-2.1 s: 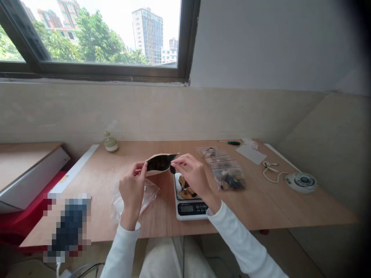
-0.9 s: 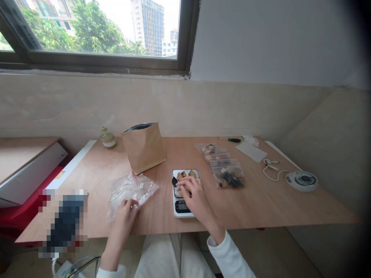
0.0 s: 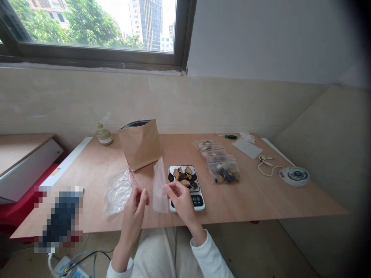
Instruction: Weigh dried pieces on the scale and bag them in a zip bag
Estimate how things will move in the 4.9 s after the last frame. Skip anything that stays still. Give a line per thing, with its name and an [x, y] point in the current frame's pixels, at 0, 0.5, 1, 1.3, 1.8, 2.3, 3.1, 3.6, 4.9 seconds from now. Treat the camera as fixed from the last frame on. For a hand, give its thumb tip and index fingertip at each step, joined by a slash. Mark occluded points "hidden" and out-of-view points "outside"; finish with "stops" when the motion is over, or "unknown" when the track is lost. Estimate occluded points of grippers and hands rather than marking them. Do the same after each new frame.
clear zip bag with red strip: [160, 185] [150, 188] [148, 187] [151, 189] [156, 191] [161, 188] stops
pile of tan and black dried pieces: [183, 178] [183, 178] [183, 178] [183, 178] [183, 178] [181, 178] [183, 178] [172, 176] [160, 178]
left hand: [147, 191]/[147, 200] [154, 193]/[152, 206] [147, 182]/[148, 188] [151, 185]/[153, 193] [157, 185]/[158, 195] [161, 181]/[163, 189] [159, 180]/[162, 189] [161, 180]/[166, 181] [156, 181]/[162, 182]
right hand: [165, 185]/[165, 190] [159, 190]/[158, 195] [196, 186]/[194, 173] [197, 184]/[193, 177] [196, 180]/[191, 177] [177, 169]/[176, 169] [185, 187]/[183, 183] [176, 166]/[173, 160] [159, 173]/[153, 170]

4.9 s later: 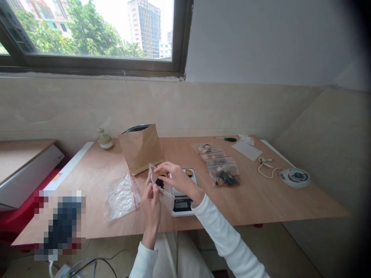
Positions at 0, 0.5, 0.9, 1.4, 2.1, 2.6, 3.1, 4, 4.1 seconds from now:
clear zip bag with red strip: [163, 192] [157, 187] [159, 187] [159, 187] [163, 189] [159, 187] [164, 188] [174, 183] [178, 183]
pile of tan and black dried pieces: [161, 182] [156, 185] [157, 184] [158, 185] [163, 187] [160, 187] [164, 187] [175, 185] [178, 185]
left hand: [157, 185]/[162, 186] [151, 186]/[157, 184] [154, 186]/[158, 194] [155, 186]/[161, 186] [156, 186]/[158, 178] [151, 186]/[150, 177] [156, 186]/[153, 176] [153, 184]/[157, 181] [153, 181]/[154, 175]
right hand: [159, 177]/[153, 174] [174, 165]/[168, 167] [183, 182]/[180, 176] [190, 173]/[185, 171] [177, 164]/[171, 164] [178, 174]/[176, 170] [162, 172]/[160, 164] [187, 181]/[178, 173] [192, 178]/[182, 173]

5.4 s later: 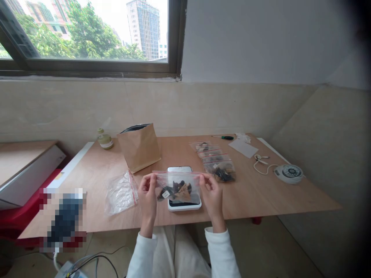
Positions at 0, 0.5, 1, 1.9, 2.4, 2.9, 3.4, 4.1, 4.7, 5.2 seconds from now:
clear zip bag with red strip: [177, 189] [175, 187] [176, 188] [177, 180] [177, 175] [179, 174] [208, 172] [219, 181] stops
white digital kitchen scale: [183, 192] [183, 192] [183, 192] [183, 192] [183, 192] [183, 192] [183, 192] [184, 182] [180, 178] [177, 178]
pile of tan and black dried pieces: [176, 192] [173, 188] [171, 187] [175, 181] [177, 175] [179, 176] [210, 176] [218, 184] stops
left hand: [154, 176]/[157, 177] [159, 177]/[159, 176] [164, 177]/[164, 176] [163, 170]/[164, 171] [160, 165]/[162, 165] [156, 161]/[160, 165] [175, 191]/[169, 175] [179, 202]/[165, 180] [177, 197]/[161, 178] [135, 135]/[124, 125]
right hand: [201, 178]/[197, 179] [182, 176]/[180, 166] [173, 171]/[168, 178] [177, 166]/[175, 172] [183, 163]/[180, 167] [194, 161]/[188, 164] [220, 158]/[219, 166] [212, 180]/[213, 171] [204, 191]/[192, 182] [191, 204]/[182, 198]

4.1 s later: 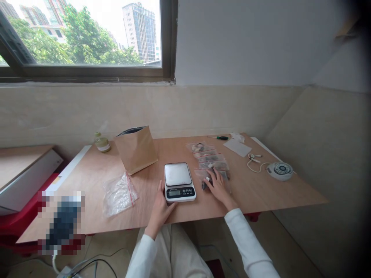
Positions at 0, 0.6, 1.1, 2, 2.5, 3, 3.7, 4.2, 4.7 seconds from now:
brown paper pouch: [136, 150] [136, 150] [138, 149] [144, 163] [143, 170] [142, 168] [147, 164] [143, 157] [144, 158]
white digital kitchen scale: [179, 182] [175, 178] [169, 178] stops
handful of dark dried pieces: hidden hidden hidden hidden hidden hidden [151, 164] [166, 169] [170, 168]
left hand: [175, 201]/[162, 181] [173, 197]/[158, 179] [131, 138]/[120, 129] [132, 167]/[134, 165] [143, 180]/[147, 178] [138, 173]/[141, 170] [139, 164]/[142, 163] [133, 156]/[136, 154] [134, 156]/[136, 155]
right hand: [207, 179]/[208, 171] [200, 191]/[188, 182] [186, 203]/[177, 197] [147, 178]/[137, 174] unknown

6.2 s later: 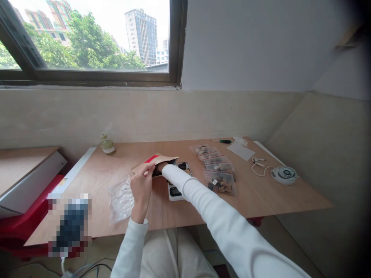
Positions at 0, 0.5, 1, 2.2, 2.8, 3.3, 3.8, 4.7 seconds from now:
few dark dried pieces: hidden hidden [170, 156] [173, 177] stops
left hand: [153, 167]/[155, 166] [150, 165]/[152, 163] [145, 160]/[146, 158] [144, 160]/[145, 159] [150, 163]/[151, 162] [157, 170]/[158, 167] [153, 169]/[155, 167] [149, 166]/[150, 164]

